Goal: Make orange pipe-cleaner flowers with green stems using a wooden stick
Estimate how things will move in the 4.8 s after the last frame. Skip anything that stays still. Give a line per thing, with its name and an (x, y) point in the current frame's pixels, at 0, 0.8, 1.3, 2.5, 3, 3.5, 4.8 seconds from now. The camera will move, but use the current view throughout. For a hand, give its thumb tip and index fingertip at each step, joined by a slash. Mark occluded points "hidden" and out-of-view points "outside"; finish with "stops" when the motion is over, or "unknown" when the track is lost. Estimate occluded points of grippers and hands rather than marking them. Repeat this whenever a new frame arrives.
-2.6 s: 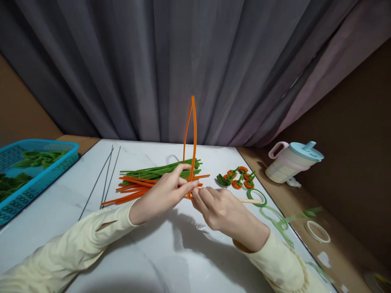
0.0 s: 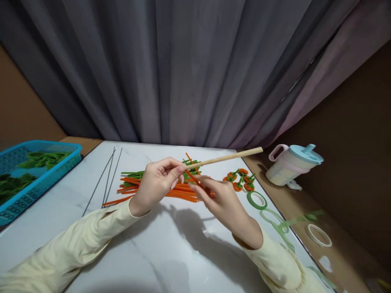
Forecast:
long orange pipe cleaner: (197, 181) (270, 213) (276, 200) (197, 207) (252, 259) (201, 261) (198, 181)
wooden stick: (223, 158) (216, 184) (237, 223) (244, 234) hidden hidden hidden
left hand: (187, 165)/(185, 172) (191, 180)/(192, 187) (190, 189)/(200, 199) (191, 208)/(202, 218) unknown
right hand: (193, 183)/(190, 184) (214, 192)/(205, 197) (219, 186)/(210, 194) (195, 208)/(197, 218) (191, 227)/(196, 238) (186, 215)/(190, 227) (205, 184)/(193, 178)

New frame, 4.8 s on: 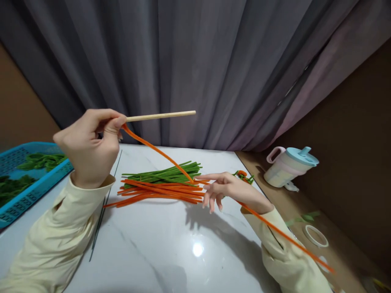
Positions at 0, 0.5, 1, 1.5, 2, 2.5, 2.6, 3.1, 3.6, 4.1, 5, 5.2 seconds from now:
long orange pipe cleaner: (199, 182) (204, 171) (175, 173) (180, 170) (203, 194) (223, 247) (268, 233) (254, 201) (256, 193) (261, 194) (261, 204) (263, 206)
wooden stick: hidden (179, 131) (167, 112) (147, 98) (186, 135) (216, 180) (216, 182) (207, 182) (223, 231) (232, 221) (228, 213) (229, 213)
right hand: (206, 186)/(194, 180) (235, 148)/(214, 145) (190, 201)/(181, 199) (219, 192)/(199, 178) (234, 221)/(215, 199) (186, 188)/(182, 189) (188, 185)/(184, 194) (212, 195)/(201, 199) (211, 189)/(212, 201) (212, 187)/(204, 197) (200, 184)/(202, 197) (199, 184)/(205, 198)

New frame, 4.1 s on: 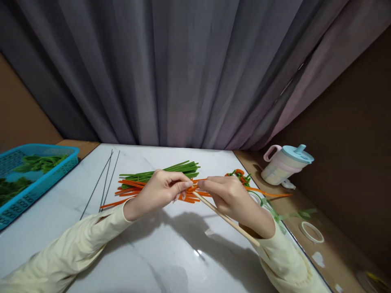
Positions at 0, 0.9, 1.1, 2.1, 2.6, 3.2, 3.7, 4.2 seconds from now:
long orange pipe cleaner: (254, 190) (254, 200) (256, 202) (247, 211) (243, 214) (215, 216) (251, 214) (259, 223)
wooden stick: (226, 218) (223, 210) (223, 210) (223, 207) (224, 196) (226, 181) (214, 175) (208, 183)
left hand: (191, 182)/(190, 192) (191, 181)/(191, 188) (192, 182)/(189, 180) (187, 173)/(188, 180) (188, 170)/(188, 178) (183, 176)/(194, 171) (177, 173)/(188, 174) (177, 178)/(190, 179)
right hand: (207, 185)/(200, 195) (195, 182)/(198, 195) (194, 183)/(200, 196) (190, 178)/(190, 182) (191, 182)/(187, 182) (194, 177)/(194, 189) (186, 185)/(182, 188) (206, 200)/(193, 204)

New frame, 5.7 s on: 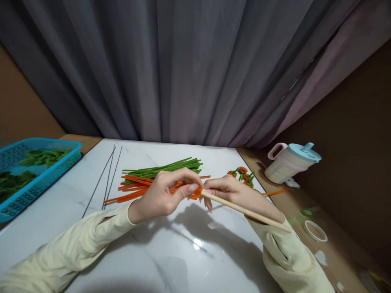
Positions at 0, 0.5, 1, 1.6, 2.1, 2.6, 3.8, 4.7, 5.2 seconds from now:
long orange pipe cleaner: (266, 195) (268, 201) (269, 204) (265, 215) (281, 230) (259, 189) hidden hidden hidden
wooden stick: (246, 211) (240, 196) (236, 196) (227, 192) (207, 180) (218, 214) hidden hidden hidden
loose green tape strip: (294, 220) (294, 220) (294, 220) (294, 220) (294, 220) (294, 220) (319, 237) (295, 197) (295, 197)
green tape roll: (256, 197) (256, 197) (256, 197) (256, 197) (256, 197) (256, 197) (256, 197) (256, 197) (245, 182)
left hand: (196, 185)/(201, 187) (195, 172)/(198, 178) (202, 174)/(196, 181) (191, 170)/(188, 175) (187, 180)/(195, 179) (192, 177)/(193, 186) unknown
right hand: (201, 191)/(206, 208) (196, 184)/(195, 184) (194, 185)/(195, 195) (188, 184)/(187, 204) (202, 193)/(200, 202) (220, 188)/(211, 197) (299, 231)/(292, 220) (287, 207)/(293, 190) (241, 187)/(245, 173)

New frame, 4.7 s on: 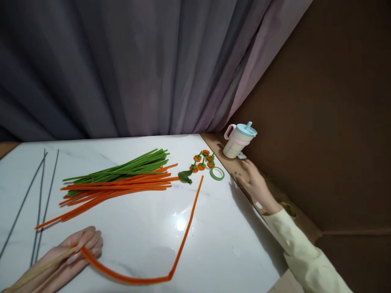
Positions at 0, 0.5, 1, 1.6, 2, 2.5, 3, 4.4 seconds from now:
long orange pipe cleaner: hidden hidden (176, 265) (181, 247) (181, 247) (180, 252) (179, 252) (180, 255)
wooden stick: hidden hidden (27, 286) (42, 280) (47, 282) (35, 289) (34, 291) (32, 292)
green tape roll: (217, 173) (207, 163) (207, 166) stops
orange pipe-cleaner flower: (206, 153) (206, 153) (206, 153) (190, 147) (180, 141) (162, 172) (160, 182) (175, 153)
right hand: (238, 175)/(241, 161) (205, 167)/(208, 154) (210, 150)/(211, 146) (188, 147)/(188, 148) (184, 142)/(179, 141) (167, 176)/(159, 166) (165, 180)/(158, 178) (175, 157)/(176, 148)

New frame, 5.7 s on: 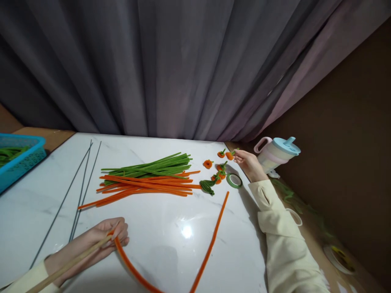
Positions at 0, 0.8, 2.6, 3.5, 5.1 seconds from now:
wooden stick: (70, 264) (69, 266) (66, 269) stops
orange pipe-cleaner flower: (230, 155) (226, 162) (228, 155) (226, 167) (224, 165)
left hand: (121, 237)/(111, 232) (122, 239)/(111, 237) stops
right hand: (234, 151)/(234, 155) (229, 155)/(233, 157) (229, 154)/(229, 153) (221, 165)/(226, 165) (231, 157)/(229, 157)

